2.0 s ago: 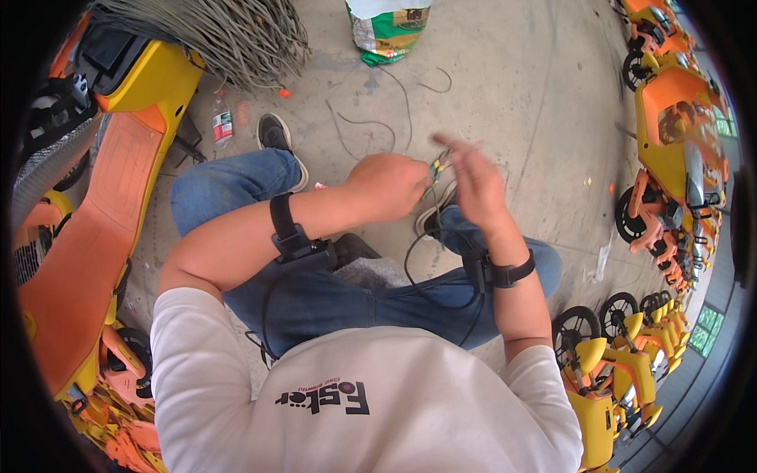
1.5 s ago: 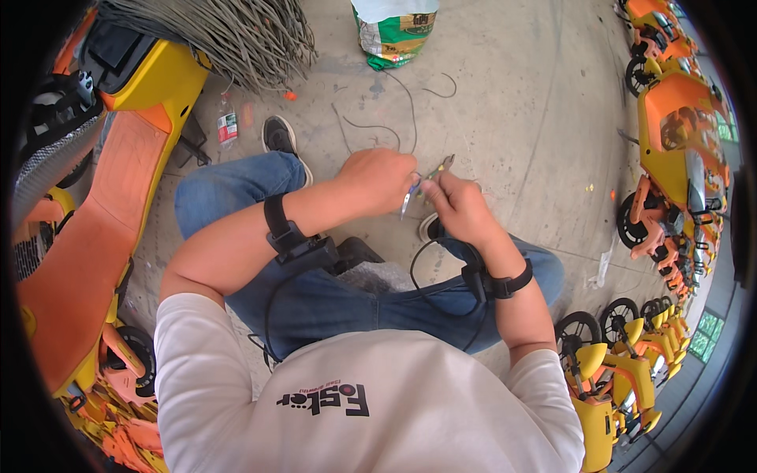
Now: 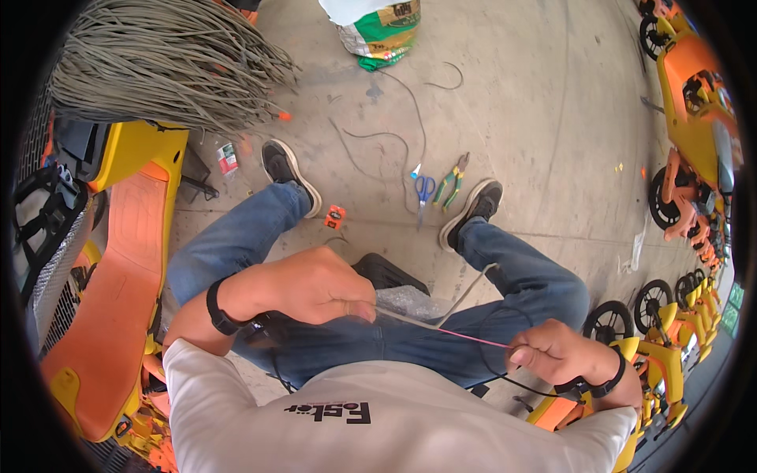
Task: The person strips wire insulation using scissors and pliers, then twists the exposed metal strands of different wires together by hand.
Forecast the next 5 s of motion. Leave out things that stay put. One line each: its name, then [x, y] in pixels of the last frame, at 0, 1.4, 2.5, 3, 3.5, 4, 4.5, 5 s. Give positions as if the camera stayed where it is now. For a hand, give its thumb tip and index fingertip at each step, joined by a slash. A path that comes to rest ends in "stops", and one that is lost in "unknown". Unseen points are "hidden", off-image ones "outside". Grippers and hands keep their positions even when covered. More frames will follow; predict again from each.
gray cable with thin pink inner wires: [435, 328] [429, 237] [409, 210] [409, 208] [411, 203] [433, 183] [445, 164] [415, 221]
left hand: [363, 311]/[362, 310] [409, 231]/[401, 233] [397, 211]/[388, 212] [397, 212]/[386, 212] [398, 212]/[386, 211] [378, 179]/[367, 179] [362, 167]/[351, 167] [403, 228]/[393, 223]
right hand: [514, 356]/[512, 367] [446, 262]/[441, 277] [467, 207]/[447, 228] [468, 207]/[447, 227] [471, 205]/[451, 224] [540, 166]/[512, 155] [603, 172]/[583, 194] [443, 207]/[435, 185]

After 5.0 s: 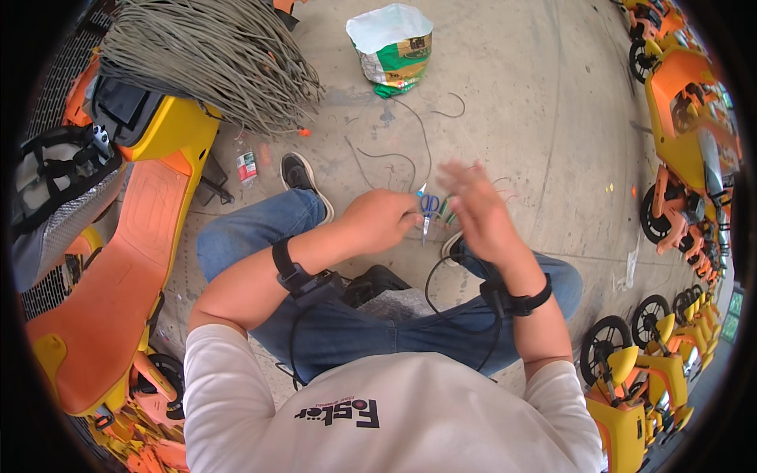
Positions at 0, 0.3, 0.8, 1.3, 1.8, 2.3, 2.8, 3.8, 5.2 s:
gray cable with thin pink inner wires: [428, 214] [419, 204] [419, 217] [429, 224] [434, 225] [429, 212] [421, 216] [424, 204] [420, 173]
left hand: [418, 220]/[409, 217] [406, 206]/[395, 204] [415, 213]/[403, 214] [411, 215]/[399, 214] [410, 205]/[402, 205] [424, 222]/[412, 223] [418, 223]/[409, 221] [368, 189]/[364, 187] [378, 148]/[368, 154]
right hand: [454, 197]/[447, 180] [436, 203]/[432, 209] [425, 207]/[422, 230] [446, 222]/[438, 250] [468, 241]/[471, 282] [439, 216]/[431, 192] [432, 229]/[427, 213] [473, 231]/[463, 218] [496, 176]/[486, 188]

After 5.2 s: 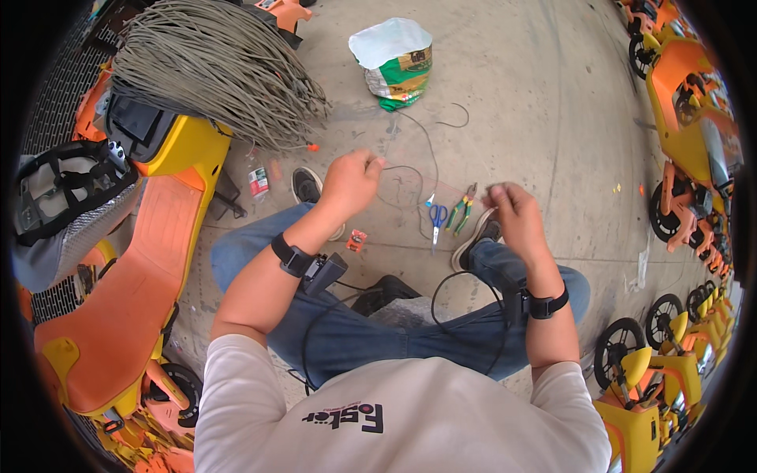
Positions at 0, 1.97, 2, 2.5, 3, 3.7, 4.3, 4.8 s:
gray cable with thin pink inner wires: [423, 183] [428, 205] [427, 207] [428, 230] [440, 252] [433, 263] [442, 311] [450, 321]
left hand: [382, 161]/[373, 167] [426, 211]/[420, 210] [425, 210]/[419, 209] [427, 233]/[416, 233] [432, 259]/[425, 256] [430, 259]/[420, 267] [441, 299]/[412, 326] [417, 320]/[405, 333]
right hand: [497, 183]/[488, 195] [443, 211]/[434, 199] [437, 217]/[429, 204] [436, 239]/[436, 230] [446, 261]/[452, 254] [435, 272]/[448, 270] [441, 307]/[453, 318] [467, 327]/[490, 333]

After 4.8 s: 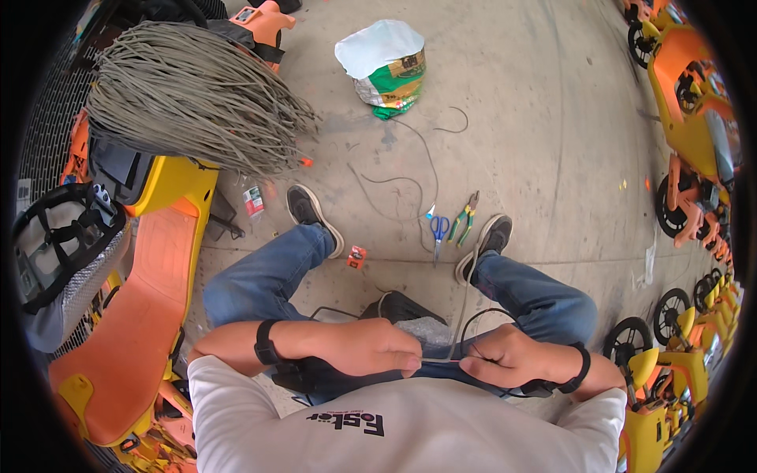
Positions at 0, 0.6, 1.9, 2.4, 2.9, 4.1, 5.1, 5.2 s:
gray cable with thin pink inner wires: [450, 358] [475, 341] [448, 219] [424, 241] [428, 249] [433, 259] [439, 348] [432, 355]
left hand: [415, 361]/[405, 370] [384, 333]/[376, 341] [405, 226]/[392, 234] [425, 250]/[414, 252] [414, 236]/[403, 238] [427, 266]/[417, 266] [428, 346]/[420, 348] [418, 363]/[413, 360]
right hand: [466, 364]/[490, 367] [528, 349]/[548, 356] [524, 191]/[509, 219] [428, 240]/[439, 221] [436, 261]/[449, 291] [439, 259]/[444, 257] [438, 350]/[460, 349] [438, 362]/[473, 358]

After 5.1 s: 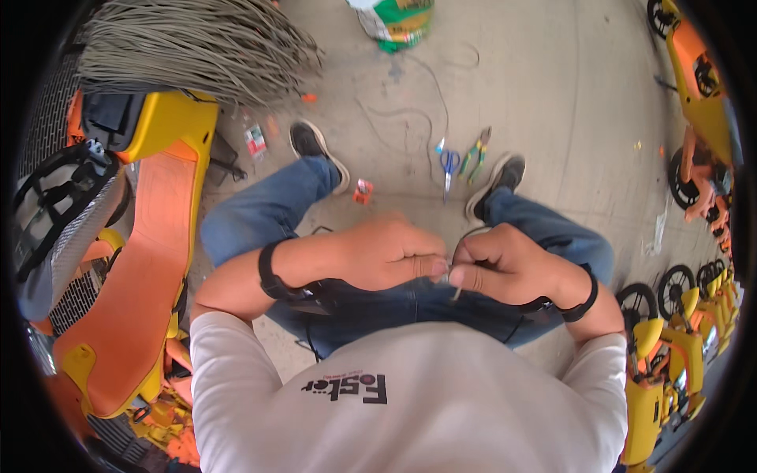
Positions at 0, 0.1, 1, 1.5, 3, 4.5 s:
gray cable with thin pink inner wires: [453, 279] [445, 287] [498, 264] [483, 222] [460, 168] [453, 168]
left hand: [441, 276]/[432, 279] [430, 297]/[423, 293] [367, 230]/[364, 230] [466, 211]/[474, 209] [448, 156]/[439, 160] [447, 161]/[432, 169]
right hand: [453, 281]/[475, 283] [452, 295]/[490, 293] [583, 286]/[600, 298] [503, 236]/[533, 247] [472, 175]/[480, 205] [460, 168]/[483, 179]

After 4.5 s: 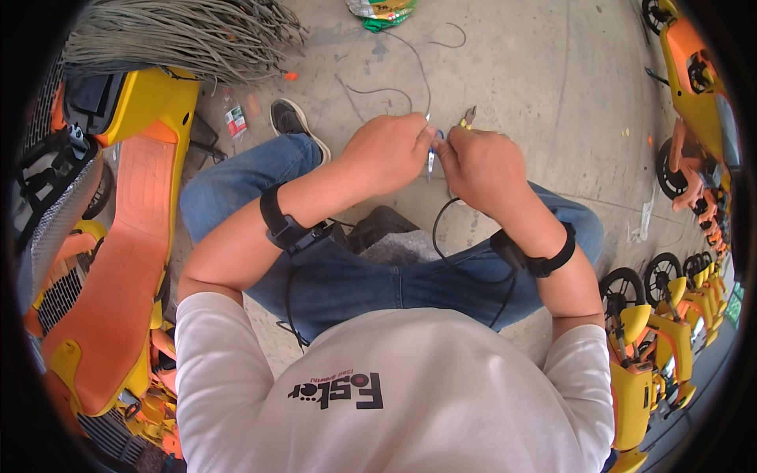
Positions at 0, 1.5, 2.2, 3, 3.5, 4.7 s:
gray cable with thin pink inner wires: [436, 140] [442, 216] [449, 194] [431, 122] [427, 117] [413, 147]
left hand: [431, 132]/[415, 140] [354, 215]/[315, 242] [440, 177]/[438, 185] [426, 133]/[416, 136] [410, 120]/[397, 124] [413, 153]/[400, 158]
right hand: [444, 140]/[468, 151] [504, 211]/[547, 221] [479, 162]/[488, 189] [428, 155]/[429, 150] [444, 148]/[452, 183] [420, 154]/[441, 165]

